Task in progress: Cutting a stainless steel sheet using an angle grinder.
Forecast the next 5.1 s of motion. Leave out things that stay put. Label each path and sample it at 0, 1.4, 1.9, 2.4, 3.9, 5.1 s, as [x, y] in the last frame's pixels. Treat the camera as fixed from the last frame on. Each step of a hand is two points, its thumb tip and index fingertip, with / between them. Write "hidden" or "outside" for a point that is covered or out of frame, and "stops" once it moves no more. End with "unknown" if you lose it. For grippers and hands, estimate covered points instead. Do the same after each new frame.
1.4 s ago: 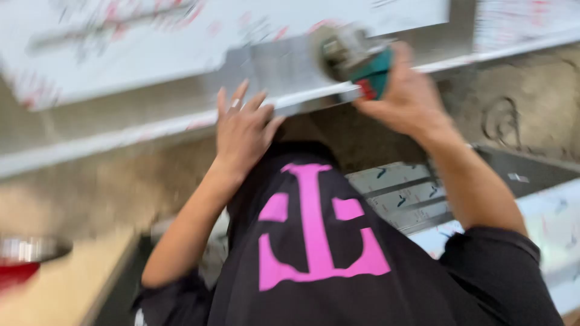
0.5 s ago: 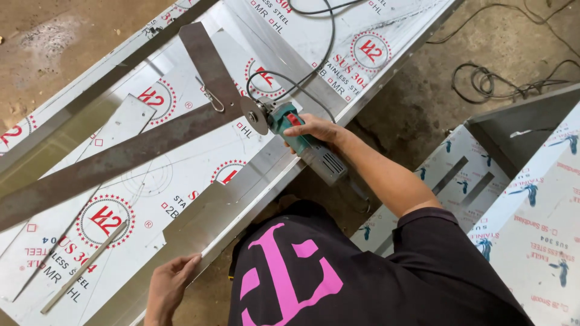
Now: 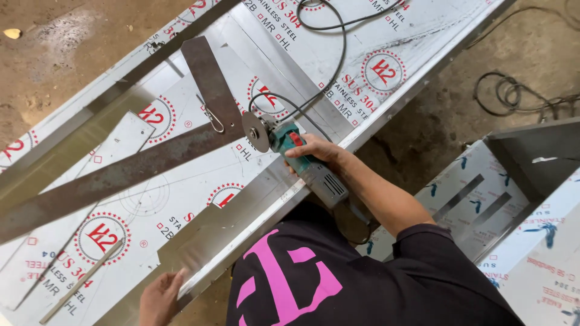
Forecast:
teal angle grinder: [300, 157] [276, 136] [275, 138] [271, 142] [270, 133] [293, 150]
thin narrow metal strip: [82, 281] [82, 281] [82, 281] [82, 281] [82, 281] [173, 243]
left hand: [182, 274]/[181, 278] [171, 269]/[165, 285] [174, 269]/[170, 286] [173, 267]/[168, 282] [172, 267]/[165, 278] [183, 242]/[194, 236]
right hand: [288, 154]/[284, 154] [265, 130]/[261, 138] [266, 134]/[260, 138] [263, 135]/[256, 139] [275, 131]/[265, 136] [296, 152]/[289, 148]

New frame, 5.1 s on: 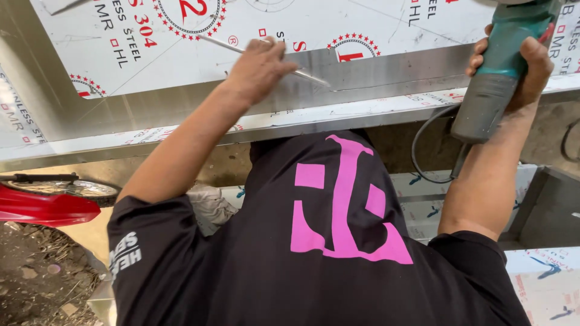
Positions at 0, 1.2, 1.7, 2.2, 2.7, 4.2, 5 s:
teal angle grinder: [509, 47] [496, 61] [495, 61] [494, 60] [496, 55] [492, 60] [490, 60]
thin narrow metal strip: [265, 60] [287, 57] stops
left hand: [280, 67]/[291, 69] [288, 69]/[295, 68] [288, 70]/[299, 67] [290, 68]/[297, 67] [315, 82]/[271, 32] [322, 96]/[268, 44] [322, 96]/[269, 45]
right hand: [524, 52]/[494, 41] [521, 54]/[497, 41] [513, 54]/[491, 35] [515, 53]/[489, 35] [512, 49]/[488, 35] [507, 52]/[484, 40] [504, 53]/[483, 40]

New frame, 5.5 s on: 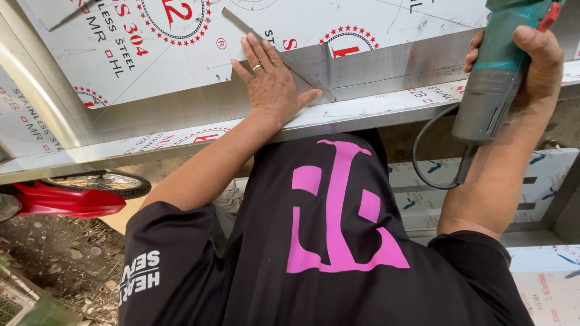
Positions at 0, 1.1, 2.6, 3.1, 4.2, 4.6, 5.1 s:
teal angle grinder: [502, 50] [501, 45] [398, 88] [397, 87] [396, 86] [384, 80] [373, 71]
thin narrow metal strip: [279, 55] [288, 53] [306, 62] [307, 64] hidden hidden hidden
left hand: [319, 94]/[261, 42] [325, 90]/[266, 38] [326, 89]/[273, 32] [326, 87]/[270, 30] [300, 70]/[271, 30] [295, 69]/[273, 32] [304, 71]/[271, 33]
right hand: [518, 41]/[497, 26] [521, 21]/[486, 22] [373, 59]/[385, 81] [370, 58]/[385, 82] [368, 60]/[387, 80] [357, 53]/[373, 76] [346, 44]/[362, 65]

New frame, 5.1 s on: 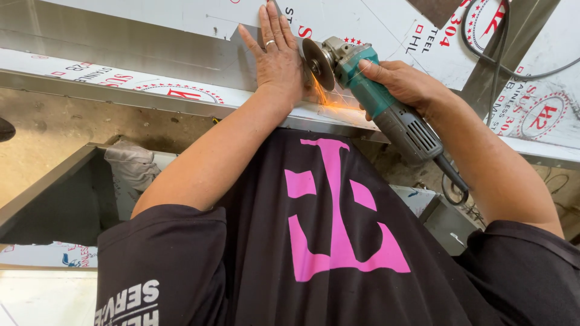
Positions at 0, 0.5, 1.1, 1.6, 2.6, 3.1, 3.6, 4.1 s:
teal angle grinder: [372, 93] [372, 90] [377, 103] [372, 92] [433, 132] [432, 129] [428, 128] [427, 136]
thin narrow metal strip: hidden hidden hidden hidden [244, 43] [221, 30] [228, 49] [246, 45]
left hand: [297, 66]/[280, 15] [304, 64]/[281, 8] [291, 62]/[282, 13] [300, 74]/[281, 16] [237, 51]/[229, 38] [217, 30]/[211, 26] [213, 48]/[217, 49] [230, 44]/[230, 45]
right hand: [363, 61]/[359, 84] [362, 59]/[358, 83] [368, 74]/[366, 99] [362, 61]/[361, 83] [452, 134]/[420, 125] [446, 129]/[427, 119] [442, 129]/[422, 125] [439, 133]/[422, 118]

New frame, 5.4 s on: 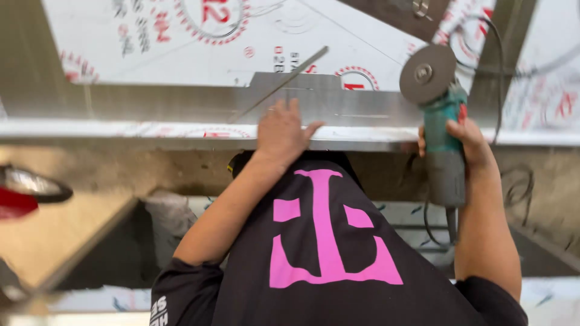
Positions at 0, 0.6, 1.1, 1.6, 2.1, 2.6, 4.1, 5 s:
teal angle grinder: [441, 122] [428, 39] [431, 33] [427, 32] [422, 30] [417, 28] stops
thin narrow metal strip: [278, 85] [278, 85] [278, 85] [278, 85] [278, 85] [278, 85] [258, 95] [258, 95]
left hand: [321, 125]/[292, 104] [328, 102]/[279, 87] [339, 97]/[294, 85] [328, 96]/[279, 88] [324, 92]/[277, 87] [327, 91]/[279, 87] [305, 114]/[269, 96] [303, 115]/[269, 96]
right hand: [450, 125]/[427, 125] [438, 33]/[409, 51] [433, 47]/[412, 38] [423, 40]/[416, 37] [412, 43]/[424, 21] [430, 62]/[453, 35] [305, 58]/[303, 52] [304, 58]/[302, 52]

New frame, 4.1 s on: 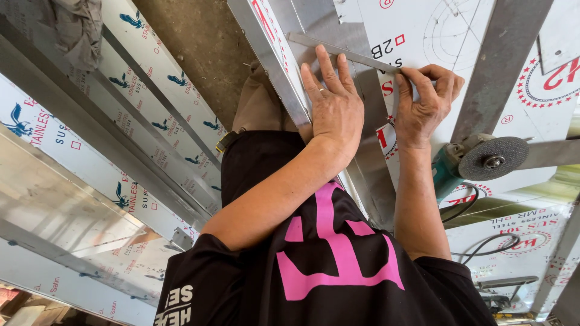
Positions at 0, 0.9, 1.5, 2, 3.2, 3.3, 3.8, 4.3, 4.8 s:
left hand: [335, 110]/[336, 56] [333, 109]/[336, 57] [332, 102]/[338, 53] [363, 108]/[336, 54] [332, 113]/[335, 55] [326, 117]/[334, 56] [317, 124]/[335, 58] stops

